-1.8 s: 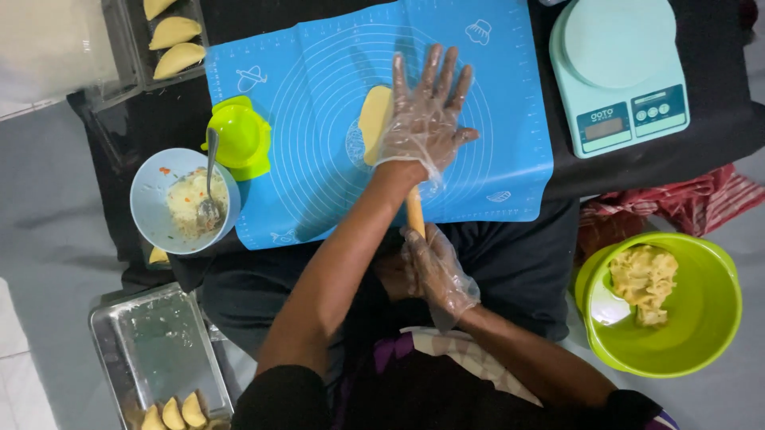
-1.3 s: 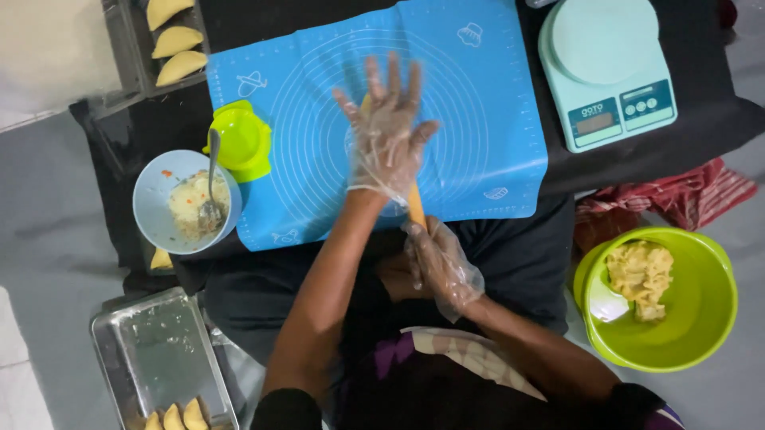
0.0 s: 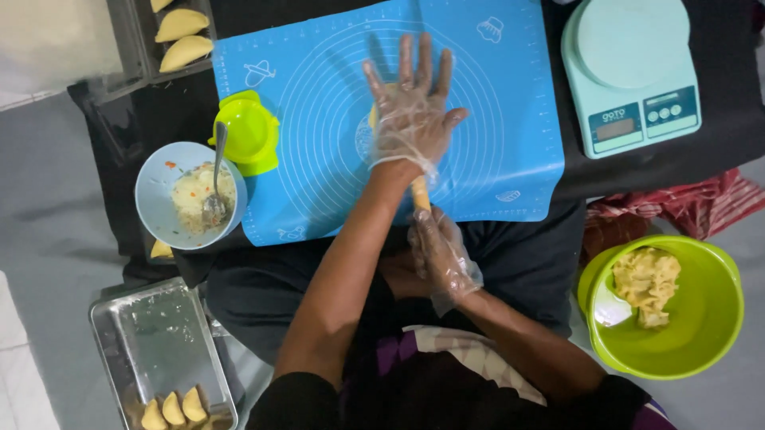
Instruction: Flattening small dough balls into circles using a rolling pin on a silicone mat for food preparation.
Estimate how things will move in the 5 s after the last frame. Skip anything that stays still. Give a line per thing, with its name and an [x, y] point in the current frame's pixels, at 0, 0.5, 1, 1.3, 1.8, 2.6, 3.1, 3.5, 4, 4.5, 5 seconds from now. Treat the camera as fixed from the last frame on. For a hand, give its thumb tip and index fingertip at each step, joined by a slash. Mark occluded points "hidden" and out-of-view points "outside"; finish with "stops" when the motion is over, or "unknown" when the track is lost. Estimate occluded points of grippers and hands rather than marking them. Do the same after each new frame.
wooden rolling pin: [417, 179] [439, 179] [415, 180] [437, 178] [417, 184] [423, 184] [440, 182] [424, 183] [444, 180] [423, 185] [449, 183]
left hand: [464, 106]/[443, 51] [510, 106]/[505, 53] [451, 99]/[427, 47] [496, 105]/[481, 50] [457, 113]/[432, 62] [475, 134]/[462, 63] [507, 131]/[498, 76] [466, 134]/[441, 82] [510, 145]/[503, 93] [470, 139]/[453, 87] [536, 150]/[532, 89]
right hand: [424, 210]/[411, 221] [441, 214]/[434, 223] [421, 208]/[413, 219] [453, 207]/[434, 216] [420, 217]/[415, 226] [432, 231]/[421, 233] [437, 227]/[434, 235] [427, 241]/[421, 244] [439, 235]/[433, 239] [427, 238]/[415, 242] [448, 243]/[438, 237]

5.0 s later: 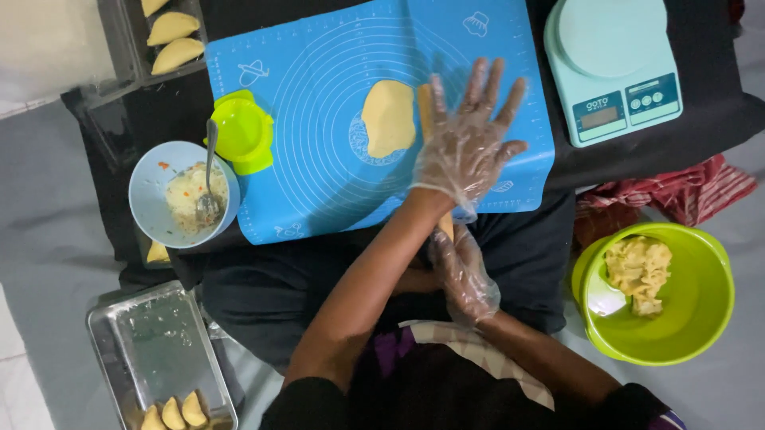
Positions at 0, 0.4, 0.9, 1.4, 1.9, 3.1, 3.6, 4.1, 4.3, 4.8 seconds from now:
wooden rolling pin: [438, 176] [420, 174] [408, 171] [387, 173] [384, 174] [416, 159] [392, 161] [377, 156] [388, 154] [383, 153]
left hand: [525, 141]/[520, 79] [483, 135]/[460, 78] [465, 117]/[445, 64] [440, 113]/[408, 56] [402, 111]/[386, 61] [427, 209]/[439, 200] [412, 209]/[426, 203] [392, 203]/[410, 212] [391, 202]/[415, 205] [389, 196]/[414, 203]
right hand: [437, 236]/[428, 231] [429, 226]/[417, 221] [408, 229]/[407, 223] [387, 217]/[383, 222] [369, 227]/[379, 231] [380, 118]/[364, 88] [330, 110]/[324, 43] [309, 130]/[289, 52] [344, 87]/[321, 49] [332, 119]/[330, 37]

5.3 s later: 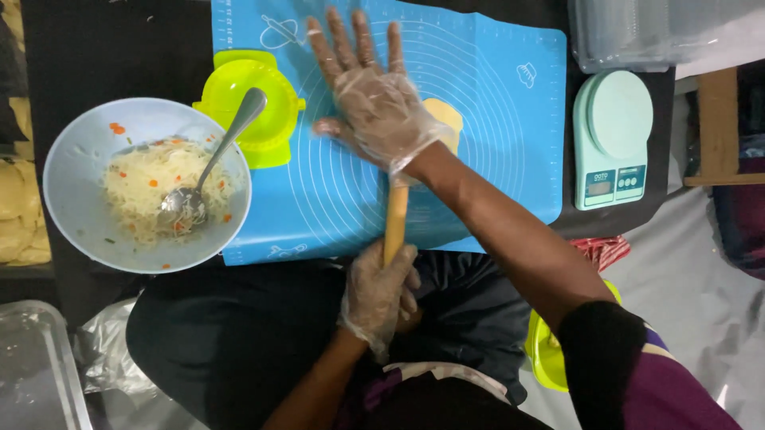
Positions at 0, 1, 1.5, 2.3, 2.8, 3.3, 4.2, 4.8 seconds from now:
wooden rolling pin: [399, 191] [387, 184] [412, 191] [374, 165] [398, 179] [376, 159] [358, 167] [400, 186]
left hand: [408, 250]/[413, 258] [388, 250]/[390, 263] [394, 251]/[397, 265] [346, 229]/[324, 223] [368, 237]/[342, 236] [352, 218]/[330, 220] [341, 240]/[308, 256] [376, 253]/[357, 266]
right hand: [305, 134]/[317, 29] [303, 119]/[320, 21] [390, 127]/[409, 60] [362, 29]/outside [389, 108]/[406, 41] [329, 53]/outside [299, 83]/outside [378, 120]/[398, 50]

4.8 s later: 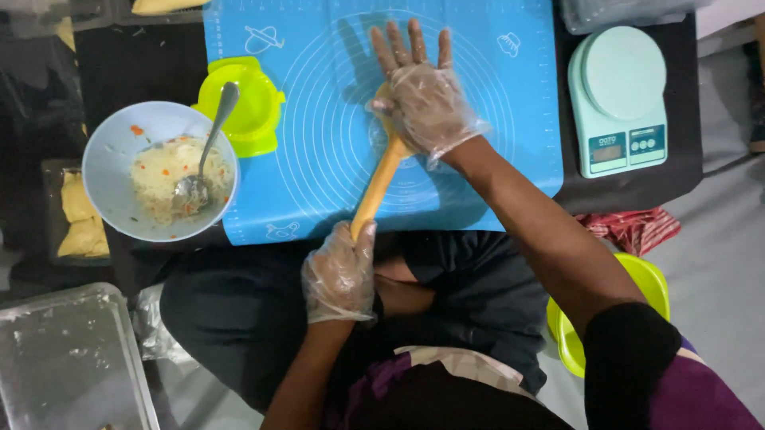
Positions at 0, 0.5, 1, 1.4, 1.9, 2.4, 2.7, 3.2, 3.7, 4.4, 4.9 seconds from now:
wooden rolling pin: [390, 164] [351, 142] [417, 171] [389, 164] [417, 163] [391, 165] [375, 163] [414, 169] [377, 169] [412, 170] [376, 180]
left hand: [368, 228]/[354, 242] [337, 206]/[307, 218] [403, 231]/[387, 233] [393, 232]/[357, 237] [404, 234]/[386, 244] [394, 236]/[366, 236] [369, 230]/[350, 241] [413, 243]/[415, 241] [384, 241]/[387, 250] [422, 237]/[425, 237] [385, 252]/[390, 252]
right hand: [365, 103]/[378, 34] [288, 51]/outside [385, 120]/[390, 46] [315, 125]/[322, 36] [391, 79]/outside [314, 126]/[316, 34] [277, 107]/[291, 7] [347, 118]/[357, 32] [264, 118]/[267, 19] [340, 122]/[342, 29] [259, 134]/[257, 32]

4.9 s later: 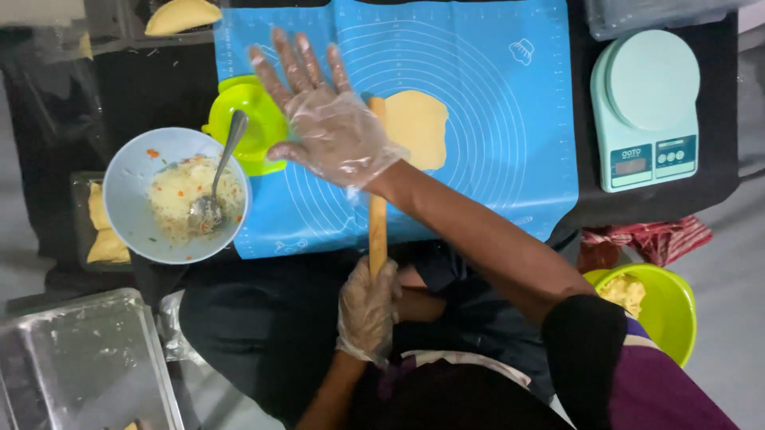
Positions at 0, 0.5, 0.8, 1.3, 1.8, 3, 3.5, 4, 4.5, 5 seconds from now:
wooden rolling pin: [378, 197] [410, 186] [385, 198] [397, 185] [366, 204] [368, 197] [382, 133] [428, 111] [457, 120] [453, 96]
left hand: [388, 268]/[394, 267] [422, 258]/[432, 254] [405, 274]/[401, 262] [405, 269]/[414, 265] [398, 268]/[396, 258] [383, 272]/[386, 271] [351, 148]/[341, 131] [373, 122]/[358, 109] [442, 117]/[421, 73] [465, 46]/outside
right hand: [261, 157]/[259, 58] [350, 147]/[355, 55] [289, 175]/[287, 73] [365, 87]/[368, 1] [273, 192]/[265, 95] [293, 131]/[305, 34] [425, 81]/[434, 54] [421, 120]/[428, 72] [444, 134]/[455, 117] [484, 107]/[476, 76]

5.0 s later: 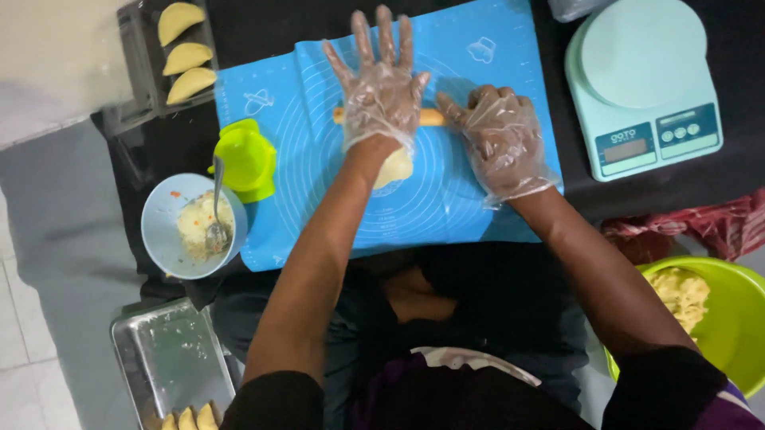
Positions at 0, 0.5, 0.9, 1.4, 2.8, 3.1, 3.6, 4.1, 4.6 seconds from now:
wooden rolling pin: [424, 117] [424, 110] [417, 132] [422, 108] [428, 143] [421, 131] [423, 95] [433, 143] [430, 82]
left hand: [428, 67]/[401, 15] [404, 44]/outside [417, 91]/[400, 39] [421, 11]/outside [409, 119]/[374, 72] [395, 90]/[362, 47] [381, 2]/outside [389, 118]/[356, 80] outside
right hand: [457, 122]/[441, 94] [462, 121]/[450, 97] [446, 133]/[430, 113] [456, 124]/[452, 103] [459, 139]/[448, 124] [456, 131]/[435, 108] [436, 92]/[433, 78] [452, 136]/[432, 117] [420, 78]/[398, 52]

